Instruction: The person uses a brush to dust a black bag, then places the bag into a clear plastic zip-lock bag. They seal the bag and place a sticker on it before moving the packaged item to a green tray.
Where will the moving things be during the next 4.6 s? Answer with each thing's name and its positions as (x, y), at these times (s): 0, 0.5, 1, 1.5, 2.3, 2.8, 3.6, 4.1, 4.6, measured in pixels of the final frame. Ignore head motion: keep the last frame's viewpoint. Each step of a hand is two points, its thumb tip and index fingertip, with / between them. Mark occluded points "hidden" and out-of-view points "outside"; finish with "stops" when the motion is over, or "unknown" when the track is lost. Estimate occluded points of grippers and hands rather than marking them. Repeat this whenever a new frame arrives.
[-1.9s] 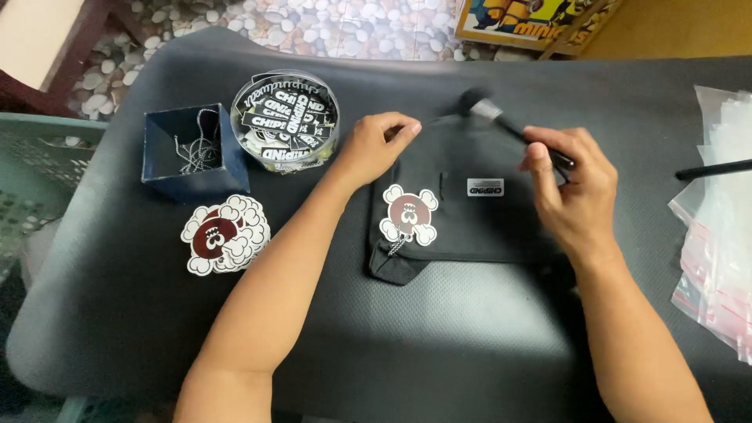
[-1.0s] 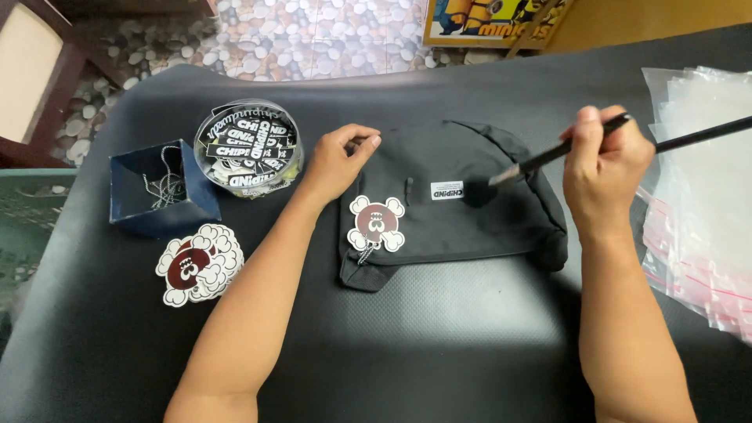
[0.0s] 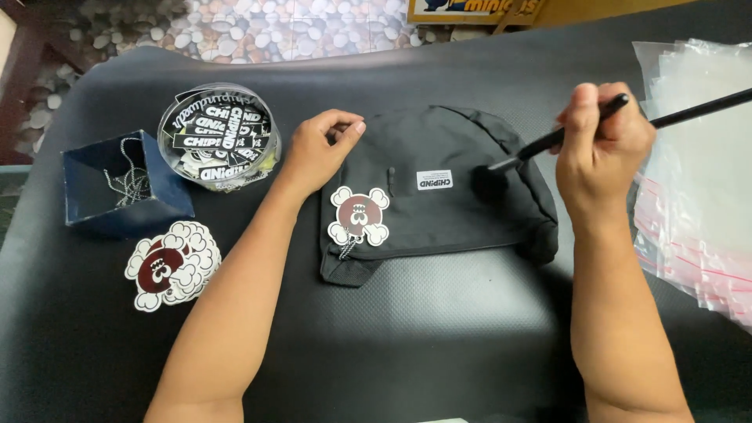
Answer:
black makeup brush: (548, 143) (437, 179) (463, 125) (552, 167) (567, 114) (437, 166) (564, 115) (561, 118) (558, 93)
black fabric bag with skull tag: (437, 190) (425, 196) (425, 190) (436, 188) (437, 190) (429, 191) (440, 192) (441, 187) (463, 163)
left hand: (361, 127)/(363, 126) (354, 121)/(362, 127) (357, 124)/(362, 132) (358, 129)/(364, 128) (360, 131)/(364, 126) (349, 118)/(363, 122) (428, 245)/(394, 211) (402, 253)/(395, 219) (395, 210)/(394, 211)
right hand: (590, 87)/(575, 119) (490, 143)/(474, 155) (507, 117)/(496, 125) (590, 96)/(583, 141) (610, 73)/(603, 105) (492, 146)/(463, 151) (555, 96)/(555, 111) (511, 151)/(526, 141) (549, 109)/(561, 99)

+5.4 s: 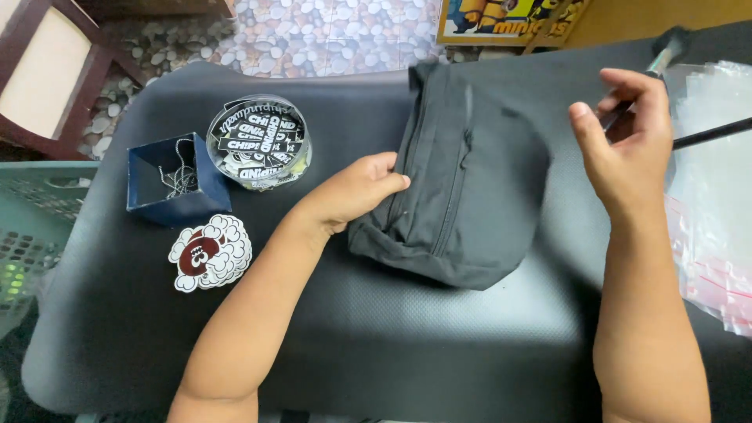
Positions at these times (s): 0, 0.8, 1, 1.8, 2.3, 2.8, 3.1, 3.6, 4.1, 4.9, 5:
black makeup brush: (640, 85) (509, 104) (496, 200) (491, 135) (489, 207) (561, 113) (477, 157) (483, 144) (482, 191) (557, 159) (567, 124)
black fabric bag with skull tag: (461, 179) (452, 208) (447, 203) stops
left hand: (407, 180)/(422, 183) (402, 198)/(381, 206) (395, 190)/(383, 198) (391, 189)/(387, 166) (399, 184)/(385, 172) (400, 181)/(386, 176) (391, 172)/(385, 178) (391, 166)/(383, 178) (393, 164)/(383, 178) (398, 172)/(385, 180) (398, 172)/(384, 179)
right hand: (582, 105)/(607, 77) (534, 122)/(526, 106) (539, 138)/(512, 164) (518, 130)/(501, 131) (516, 147)/(504, 180) (595, 92)/(582, 106) (514, 139)/(498, 147) (516, 130)/(501, 137) (518, 146)/(500, 171) (606, 96)/(580, 133) (619, 89)/(596, 112)

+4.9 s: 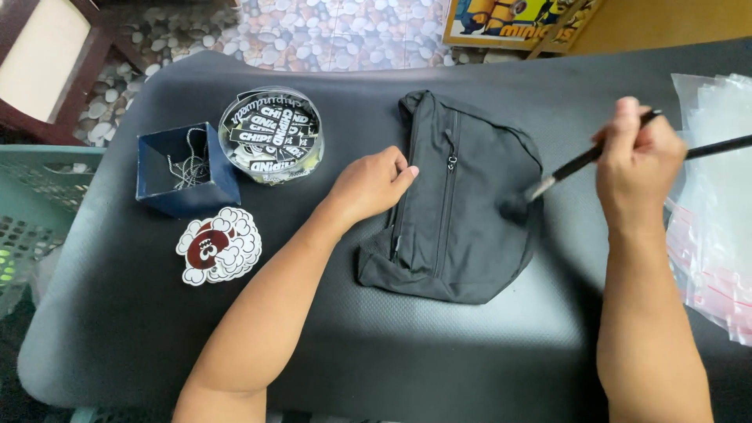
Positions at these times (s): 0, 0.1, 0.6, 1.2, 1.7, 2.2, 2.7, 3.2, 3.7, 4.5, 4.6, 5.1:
black makeup brush: (576, 163) (588, 128) (474, 191) (572, 117) (563, 77) (637, 58) (710, 50) (616, 73) (504, 195) (511, 176) (514, 192) (483, 198)
black fabric bag with skull tag: (458, 202) (458, 201) (457, 203) (458, 202) (475, 196) (514, 165) (541, 249) (435, 207) (467, 225) stops
left hand: (413, 170)/(399, 178) (413, 170)/(398, 177) (396, 161)/(394, 165) (417, 176)/(398, 161) (418, 171)/(396, 154) (436, 172)/(395, 170) (436, 161)/(450, 149) (376, 159)/(400, 169) (403, 190)/(401, 192) (414, 157)/(399, 172) (420, 152)/(407, 164) (454, 215)/(456, 195)
right hand: (630, 102)/(600, 138) (646, 95)/(618, 118) (523, 158)/(496, 174) (555, 131)/(552, 126) (561, 131)/(577, 105) (629, 130)/(658, 98) (738, 108)/(713, 107) (653, 94)/(644, 77) (529, 177)/(506, 184) (541, 146)/(532, 192) (538, 155)/(522, 181) (494, 198)/(484, 186)

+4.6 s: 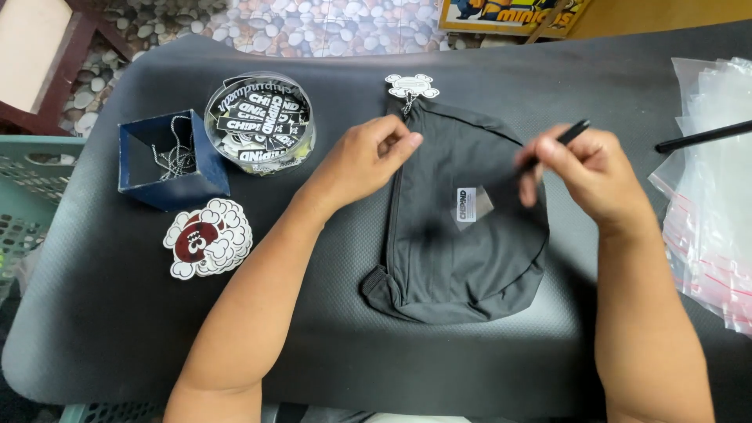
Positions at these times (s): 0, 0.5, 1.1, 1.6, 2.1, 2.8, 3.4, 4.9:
black makeup brush: (512, 182) (480, 189) (539, 188) (600, 183) (642, 215) stops
black fabric bag with skull tag: (463, 215) (463, 215) (463, 215) (463, 215) (463, 215) (463, 215) (463, 215) (473, 255)
clear plastic zip-lock bag: hidden hidden hidden hidden hidden outside outside (458, 139)
left hand: (416, 141)/(403, 153) (450, 206)/(453, 186) (446, 191)/(449, 188) (400, 138)/(390, 130) (402, 105)/(395, 83) (423, 112)/(445, 113) (443, 174)/(459, 173) (381, 116)/(385, 118)
right hand: (537, 144)/(520, 171) (492, 188)/(481, 176) (542, 120)/(549, 79) (585, 159)/(588, 147) (683, 233)/(701, 219) outside outside (488, 362)/(485, 345)

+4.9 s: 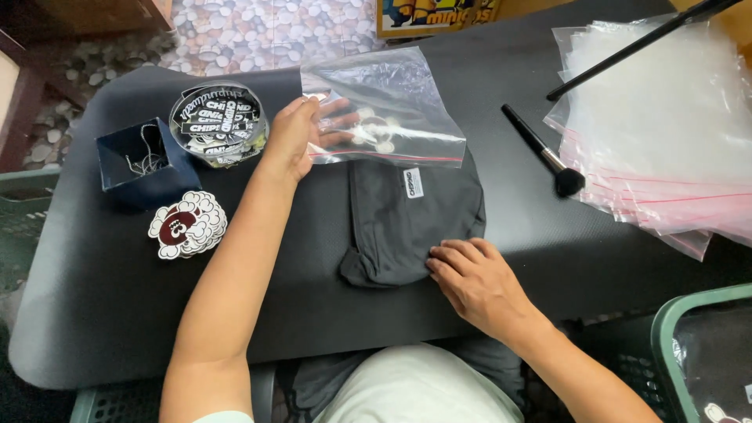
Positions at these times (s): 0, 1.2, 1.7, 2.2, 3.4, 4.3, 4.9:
black fabric bag with skull tag: (414, 202) (455, 246) (461, 257) (470, 285) (465, 296) stops
left hand: (315, 98)/(319, 100) (357, 188)/(356, 183) (351, 170)/(345, 173) (365, 176)/(350, 175) (368, 186)/(364, 186) (364, 182)/(368, 185) (358, 179)/(361, 189)
right hand: (433, 275)/(429, 264) (504, 252)/(528, 223) (521, 259)/(527, 255) (517, 296)/(515, 274) (509, 312)/(513, 280) (507, 311)/(510, 276) (515, 303)/(512, 269)

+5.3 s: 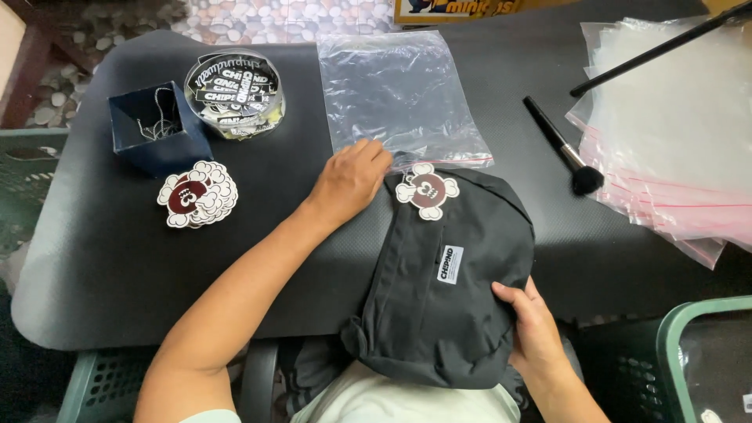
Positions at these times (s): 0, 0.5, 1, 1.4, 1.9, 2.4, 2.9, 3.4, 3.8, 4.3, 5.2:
black fabric bag with skull tag: (448, 273) (423, 247) (410, 216) (408, 175) (403, 155) (402, 156) (408, 185) (408, 174) (412, 158) (412, 157) (409, 150)
clear plastic zip-lock bag: (397, 100) (395, 98) (396, 97) (393, 93) (390, 94) (395, 100) (406, 130) (406, 130) (407, 123) (404, 121) (404, 116)
left hand: (382, 165)/(379, 168) (389, 161)/(382, 163) (392, 163)/(386, 162) (381, 165)/(384, 165) (413, 149)/(420, 151) (415, 164)/(417, 172) (368, 218)/(367, 190) (332, 208)/(332, 183) (335, 206)/(335, 186) (345, 225)/(352, 207) (343, 203)/(344, 200)
right hand: (494, 285)/(496, 256) (470, 256)/(465, 242) (467, 235)/(467, 217) (469, 195)/(474, 176) (474, 189)/(479, 175) (443, 199)/(444, 187) (446, 257)/(448, 267) (434, 246)/(429, 230) (442, 217)/(443, 205) (444, 221)/(445, 211) (437, 211)/(442, 207)

